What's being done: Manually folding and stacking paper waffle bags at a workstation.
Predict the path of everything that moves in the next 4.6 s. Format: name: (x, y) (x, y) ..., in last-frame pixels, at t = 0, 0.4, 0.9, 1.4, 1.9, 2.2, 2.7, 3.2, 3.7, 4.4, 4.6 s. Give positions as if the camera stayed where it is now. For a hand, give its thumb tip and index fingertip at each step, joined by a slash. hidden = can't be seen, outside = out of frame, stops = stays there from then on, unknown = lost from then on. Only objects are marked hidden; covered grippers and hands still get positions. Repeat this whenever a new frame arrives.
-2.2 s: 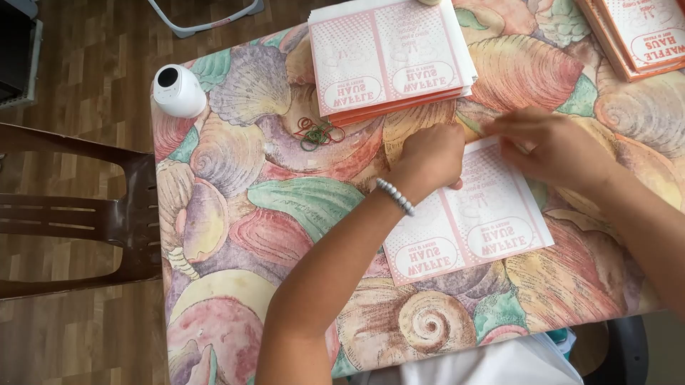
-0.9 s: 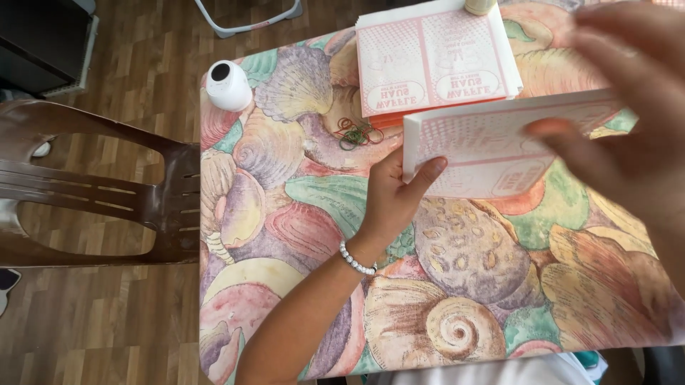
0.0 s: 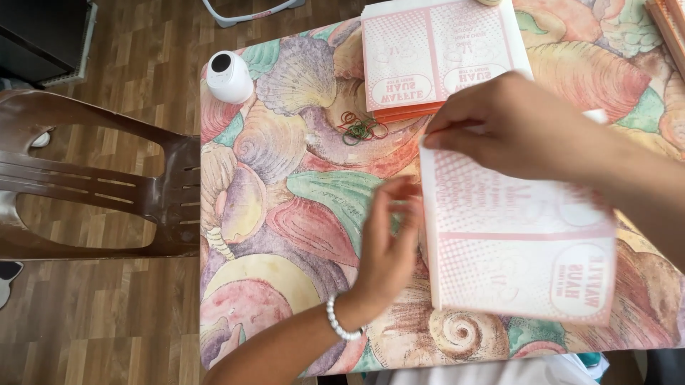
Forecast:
printed Waffle Haus paper bag sheet: (519, 230) (479, 233) (481, 230) (480, 231) (481, 229) (481, 231) stops
left hand: (416, 203)/(415, 184) (412, 211)/(405, 187) (414, 211)/(402, 177) (414, 211)/(400, 175) (415, 209)/(405, 170) (416, 210)/(404, 173) (414, 211)/(403, 172) (413, 209)/(406, 161) (420, 211)/(426, 167) (427, 211)/(433, 167) (426, 211)/(433, 167)
right hand: (431, 142)/(429, 140) (403, 170)/(398, 161) (405, 170)/(402, 164) (407, 170)/(404, 166) (425, 179)/(423, 180) (436, 177)/(439, 180) (439, 178)/(438, 181) (434, 175)/(434, 179) (509, 170)/(477, 166) (518, 172)/(500, 166) (518, 168)/(512, 176)

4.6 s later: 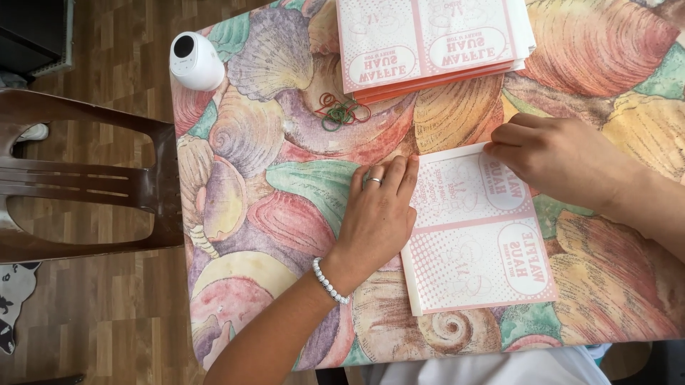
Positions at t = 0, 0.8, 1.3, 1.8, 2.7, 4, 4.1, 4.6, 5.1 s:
printed Waffle Haus paper bag sheet: (474, 225) (476, 227) (476, 226) (475, 226) (470, 225) (510, 187) (492, 195) (462, 194) (484, 176)
left hand: (410, 204)/(414, 157) (408, 201)/(425, 155) (405, 189)/(435, 152) (402, 187)/(432, 154) (421, 182)/(406, 165) (420, 163)/(413, 144) (417, 159)/(411, 137) (454, 199)/(430, 145) (429, 185)/(422, 160)
right hand: (512, 151)/(505, 161) (513, 158)/(474, 151) (509, 154)/(461, 151) (543, 155)/(511, 144) (516, 166)/(506, 130) (569, 164)/(551, 155) (584, 194)/(545, 143) (466, 189)/(458, 137) (491, 169)/(498, 138)

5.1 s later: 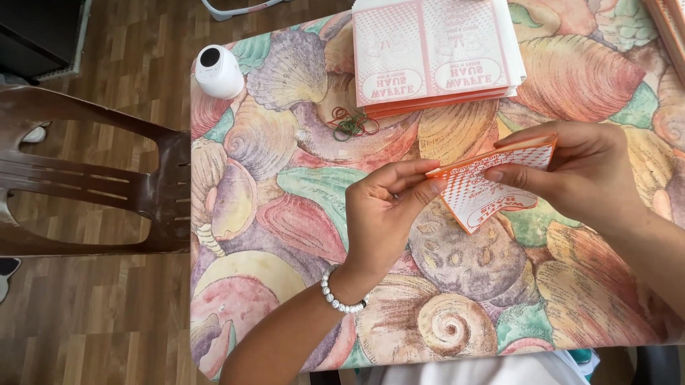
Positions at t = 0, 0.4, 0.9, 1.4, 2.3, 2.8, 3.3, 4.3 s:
printed Waffle Haus paper bag sheet: (489, 182) (485, 184) (466, 189) (444, 205) (472, 195) (478, 192) (480, 179) (492, 176)
left hand: (442, 186)/(436, 165) (438, 180)/(430, 163) (427, 179)/(422, 169) (420, 182)/(418, 175) (419, 181)/(416, 180) (417, 166)/(413, 161) (417, 176)/(413, 172) (452, 212)/(452, 166)
right hand: (494, 178)/(501, 151) (491, 177)/(497, 150) (506, 185)/(523, 157) (499, 225)/(480, 187) (533, 170)/(533, 148) (450, 167)/(461, 133) (435, 196)/(448, 200) (505, 217)/(500, 210)

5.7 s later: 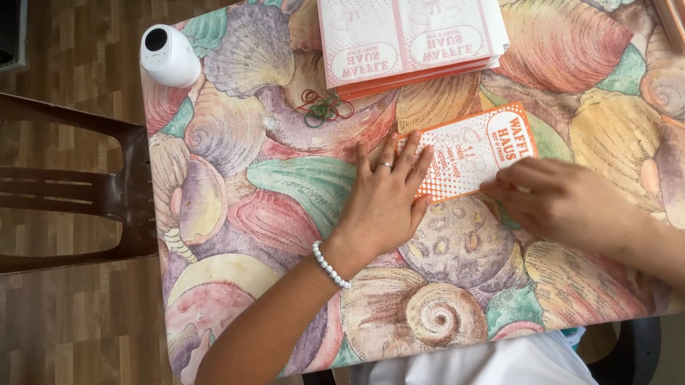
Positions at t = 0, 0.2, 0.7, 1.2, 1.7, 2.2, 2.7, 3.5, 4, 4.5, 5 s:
printed Waffle Haus paper bag sheet: (470, 154) (470, 154) (469, 154) (473, 161) (566, 98) outside stops
printed Waffle Haus paper bag sheet: (405, 26) (405, 26) (405, 26) (405, 26) (405, 26) (405, 26) (405, 26) (412, 9) stops
left hand: (435, 197)/(432, 147) (433, 197)/(420, 139) (430, 201)/(416, 146) (407, 152)/(396, 141) (409, 96)/(396, 96) (395, 87)/(380, 57) (367, 77)/(368, 65) (356, 83)/(355, 67) (361, 70)/(357, 68) (359, 66)/(358, 61) (349, 56)/(326, 47)
right hand: (502, 197)/(488, 185) (524, 197)/(506, 190) (460, 150)/(431, 127) (470, 137)/(468, 129) (587, 47)/(581, 54) outside (488, 30)/outside (419, 30)/(408, 37) (399, 50)/(397, 44) (401, 63)/(393, 57) (407, 43)/(388, 1)

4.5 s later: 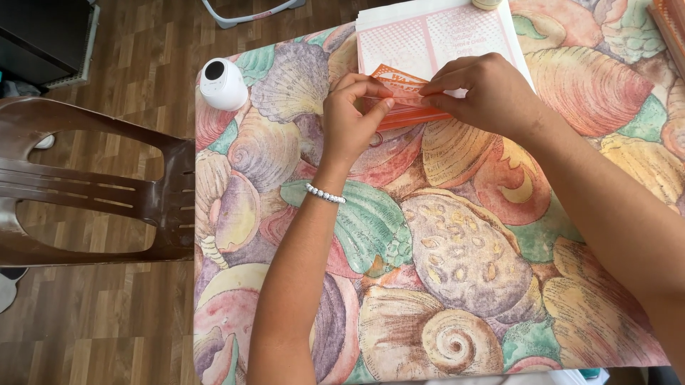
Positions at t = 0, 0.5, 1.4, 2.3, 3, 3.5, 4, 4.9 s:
printed Waffle Haus paper bag sheet: (441, 58) (440, 58) (429, 60) (429, 61) (420, 87) (457, 82) (462, 119) (463, 121)
left hand: (391, 100)/(390, 96) (383, 92)/(364, 83) (360, 78)/(371, 79) (349, 68)/(368, 90) (349, 80)/(353, 91) (367, 97)/(371, 112) (375, 130)/(381, 138) (380, 139)/(380, 126)
right hand: (429, 99)/(422, 94) (436, 83)/(421, 48) (434, 97)/(423, 66) (407, 120)/(406, 120) unknown

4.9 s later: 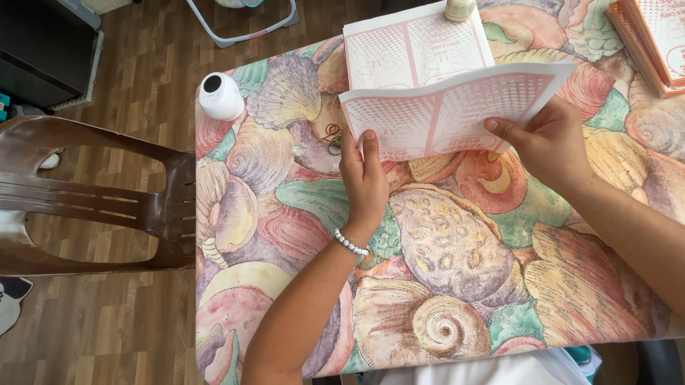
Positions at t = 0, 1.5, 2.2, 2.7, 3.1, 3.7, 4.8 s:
printed Waffle Haus paper bag sheet: (441, 113) (444, 111) (444, 113) (447, 108) (451, 108) (450, 107) (478, 211)
left hand: (368, 134)/(367, 123) (368, 134)/(376, 135) (369, 136)/(375, 134) (369, 136)/(375, 137) (374, 136)/(371, 117) (378, 137)/(379, 121) (399, 168)/(403, 154)
right hand: (489, 124)/(496, 105) (492, 123)/(496, 107) (492, 122)/(491, 110) (495, 120)/(496, 112) (498, 120)/(497, 109) (484, 97)/(510, 29) (449, 160)/(447, 161)

